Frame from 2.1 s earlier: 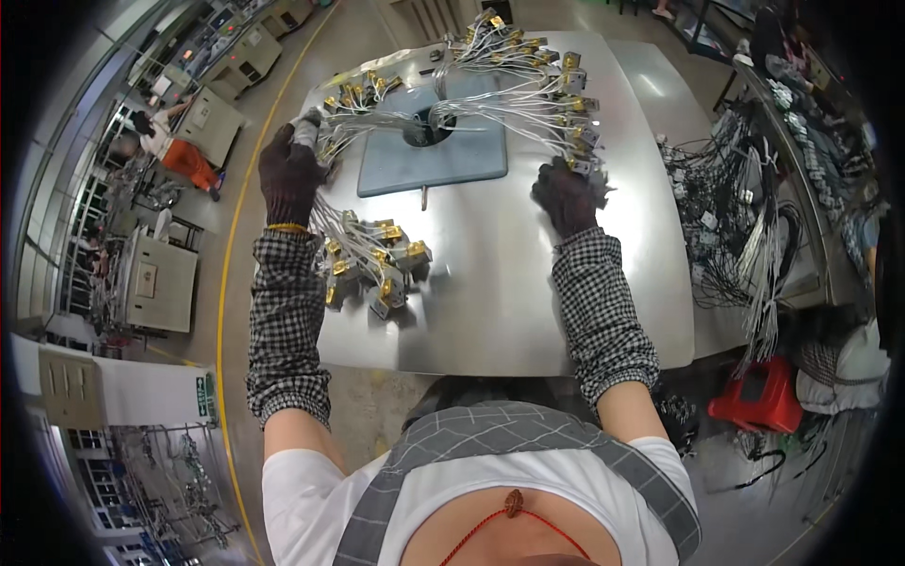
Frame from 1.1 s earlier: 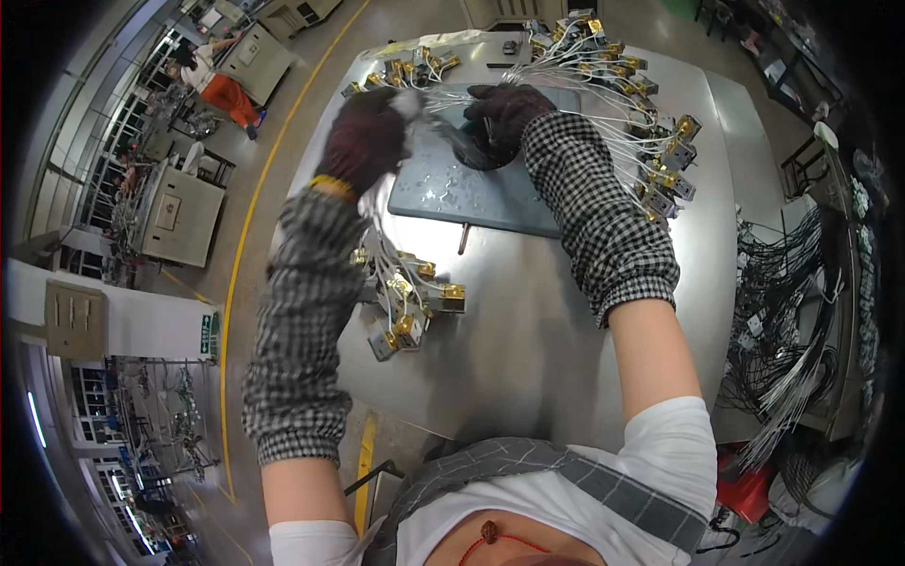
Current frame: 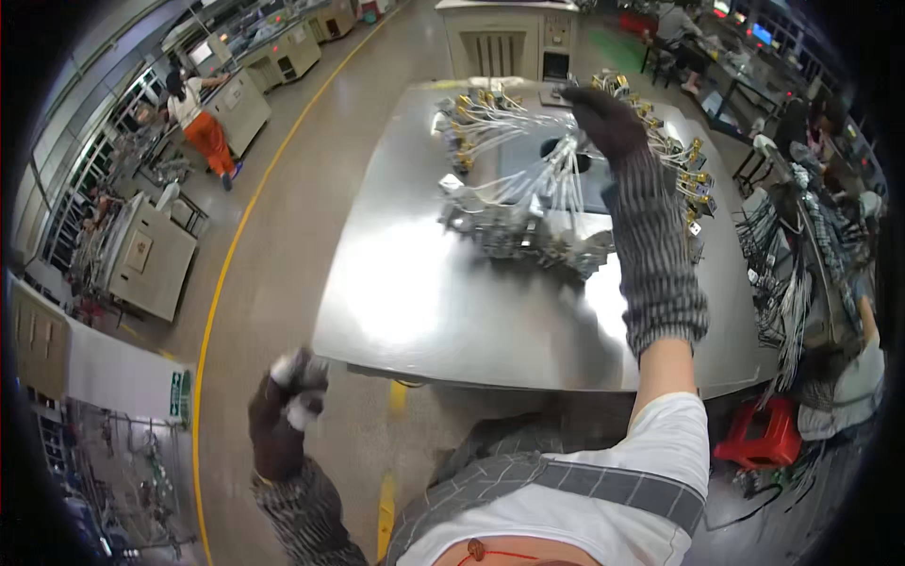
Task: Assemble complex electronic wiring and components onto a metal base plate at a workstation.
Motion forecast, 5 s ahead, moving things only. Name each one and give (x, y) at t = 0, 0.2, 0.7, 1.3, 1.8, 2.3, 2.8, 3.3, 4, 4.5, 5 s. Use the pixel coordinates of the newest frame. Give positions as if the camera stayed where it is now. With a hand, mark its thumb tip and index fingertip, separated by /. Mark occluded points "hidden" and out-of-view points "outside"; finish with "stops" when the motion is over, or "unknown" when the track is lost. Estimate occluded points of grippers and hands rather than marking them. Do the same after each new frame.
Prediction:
left hand: (313, 391)/(306, 355) (281, 463)/(282, 456) (294, 344)/(295, 333) (287, 292)/(288, 294) (356, 133)/(359, 129) (390, 143)/(393, 145) (456, 107)/(455, 111) (492, 114)/(492, 118) (540, 89)/(553, 93) (569, 95)/(582, 89) (606, 108)/(607, 109)
right hand: (577, 112)/(570, 99) (510, 248)/(506, 234) (469, 279)/(467, 264) (481, 271)/(494, 273) (502, 270)/(510, 279) (439, 255)/(442, 268) (415, 174)/(414, 185) (419, 141)/(417, 149) (419, 127)/(416, 133) (431, 94)/(429, 92) (630, 172)/(640, 187)

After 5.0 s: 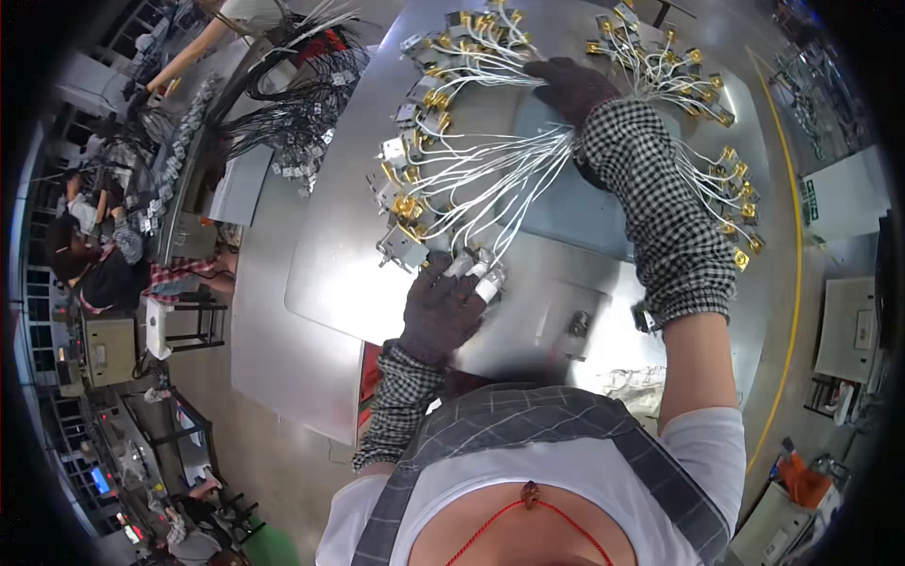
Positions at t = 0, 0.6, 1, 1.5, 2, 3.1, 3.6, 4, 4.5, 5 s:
left hand: (486, 297)/(500, 270) (558, 204)/(565, 132) (560, 146)/(553, 117) (587, 135)/(561, 115) (344, 201)/(332, 186) (377, 214)/(377, 203) (393, 206)/(388, 193) (389, 211)/(382, 201) stops
right hand: (544, 85)/(538, 64) (601, 91)/(605, 65) (623, 136)/(649, 108) (630, 120)/(625, 110) (636, 134)/(637, 104) (658, 253)/(659, 235) (524, 401)/(523, 383) (563, 376)/(558, 370) (565, 369)/(563, 358) (574, 393)/(573, 381)

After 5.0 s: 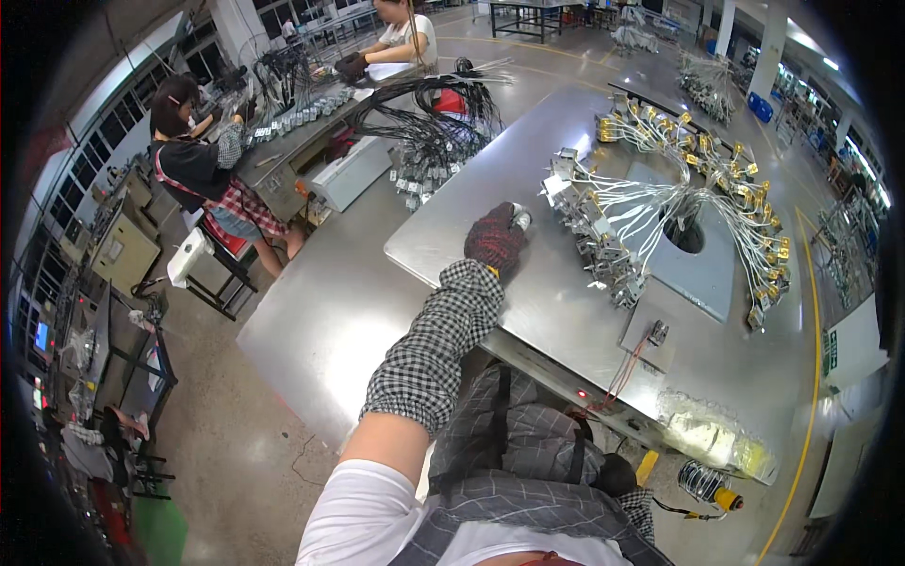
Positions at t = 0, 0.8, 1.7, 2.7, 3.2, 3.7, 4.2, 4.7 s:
yellow electric screwdriver: (723, 497) (723, 497) hidden (760, 320) (755, 317) (750, 314) (745, 312) (743, 309)
left hand: (526, 217)/(520, 213) (536, 215)/(531, 212) (526, 208)/(514, 199) (646, 317)/(666, 189) (676, 458)/(748, 389) (653, 474)/(731, 407) (615, 309)/(652, 277) (580, 256)/(599, 263)
right hand: (598, 471)/(600, 459) (685, 510)/(689, 506) unknown

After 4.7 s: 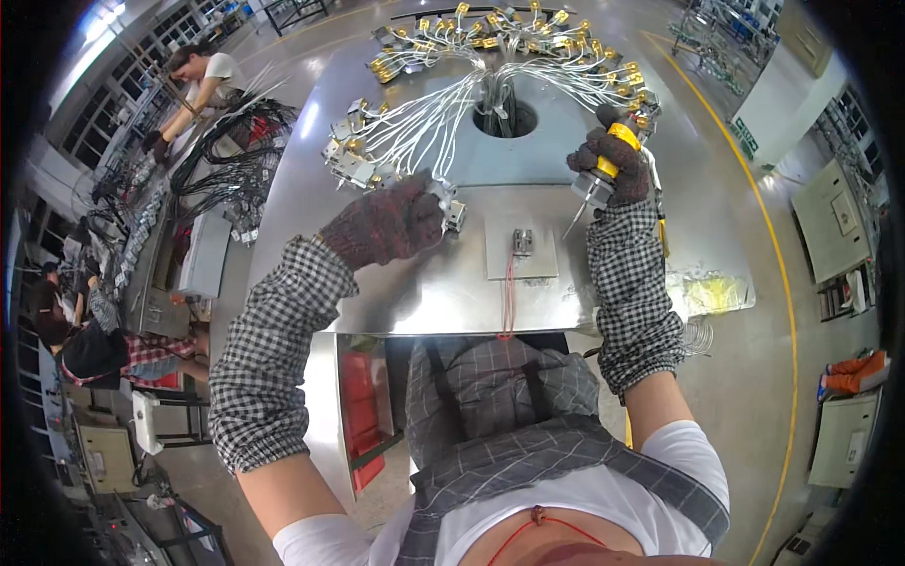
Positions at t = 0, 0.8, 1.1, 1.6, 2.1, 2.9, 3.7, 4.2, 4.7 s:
yellow electric screwdriver: (608, 163) (606, 159) (601, 162) (594, 163) (608, 163) (579, 161) (581, 166) (674, 148) (620, 178)
metal thermostat with capillary tube: (454, 215) (478, 225) (455, 259) (474, 274) (474, 274) (485, 289) (490, 287) (516, 235) (521, 235)
metal thermostat with capillary tube: hidden (451, 219) (441, 233) (450, 240) (462, 248) (472, 287) (474, 276) (501, 225) (507, 224)
left hand: (403, 215)/(427, 208) (432, 216)/(456, 178) (415, 215)/(426, 198) (443, 261)/(459, 234) (447, 263)/(459, 237) (469, 307)/(493, 261) (478, 308)/(498, 255) (528, 268)/(518, 215) (533, 264)/(520, 216)
right hand: (607, 142)/(600, 112) (607, 139)/(597, 108) (586, 144)/(583, 114) (588, 144)/(579, 114) (606, 143)/(593, 111) (560, 146)/(568, 115) (565, 146)/(572, 117) (726, 138)/(714, 89) (622, 169)/(653, 112)

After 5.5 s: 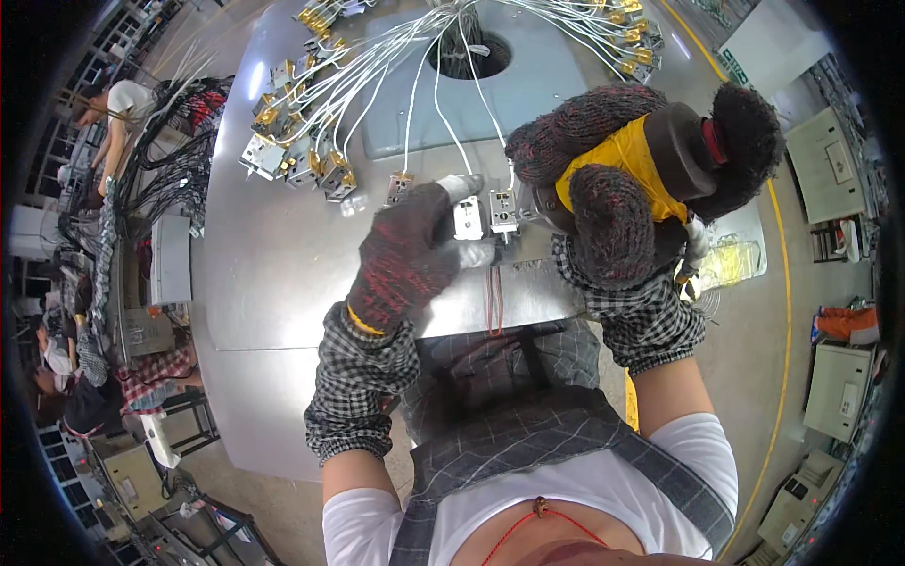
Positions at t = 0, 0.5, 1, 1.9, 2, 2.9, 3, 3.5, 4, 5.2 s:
yellow electric screwdriver: (622, 170) (621, 170) (628, 147) (644, 151) (636, 149) (616, 143) (610, 143) (606, 137) (678, 131) (646, 157)
metal thermostat with capillary tube: (468, 218) (461, 220) (464, 222) (508, 207) (510, 208) (508, 216) (508, 216) (508, 216) (561, 214) hidden
metal thermostat with capillary tube: (400, 188) (400, 188) (400, 188) (400, 188) (400, 188) (400, 188) (400, 188) (400, 188) (522, 206) (509, 212)
left hand: (492, 254)/(471, 185) (488, 252)/(471, 185) (497, 255)/(478, 183) (515, 246)/(496, 181) (514, 247)/(497, 181) (347, 195)/(333, 133) (334, 178)/(329, 128) (411, 218)/(417, 161) (533, 239)/(522, 164) (530, 253)/(507, 185)
right hand: (657, 191)/(626, 95) (688, 201)/(655, 89) (669, 130)/(663, 60) (666, 161)/(677, 91) (662, 154)/(672, 85) (596, 112)/(592, 63) (582, 114)/(577, 66) (567, 119)/(555, 83) (688, 122)/(696, 73) (650, 155)/(742, 81)

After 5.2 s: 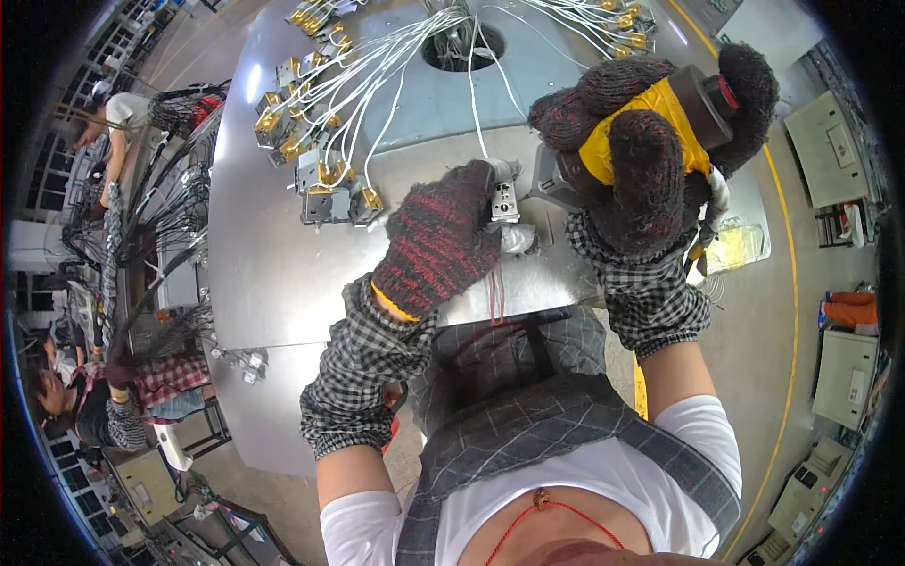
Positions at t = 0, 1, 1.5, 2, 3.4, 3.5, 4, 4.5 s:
yellow electric screwdriver: (633, 137) (611, 139) (601, 126) (611, 122) (628, 138) (628, 135) (615, 143) (612, 135)
metal thermostat with capillary tube: (366, 207) (366, 207) (366, 207) (366, 207) (506, 204) (506, 203) (499, 199) (499, 199)
metal thermostat with capillary tube: hidden hidden hidden hidden (397, 194) (397, 194) (409, 186) (426, 176)
left hand: (527, 241)/(502, 174) (449, 210)/(413, 151) (328, 196)/(307, 153) (356, 196)/(365, 157) (508, 225)/(507, 163) (510, 227)/(508, 162) (428, 202)/(423, 187) (460, 228)/(449, 149)
right hand: (635, 133)/(730, 56) (607, 115)/(689, 29) (572, 125)/(676, 24) (616, 115)/(604, 57) (610, 116)/(682, 50) (604, 123)/(667, 57) (569, 131)/(603, 71) (546, 136)/(586, 60)

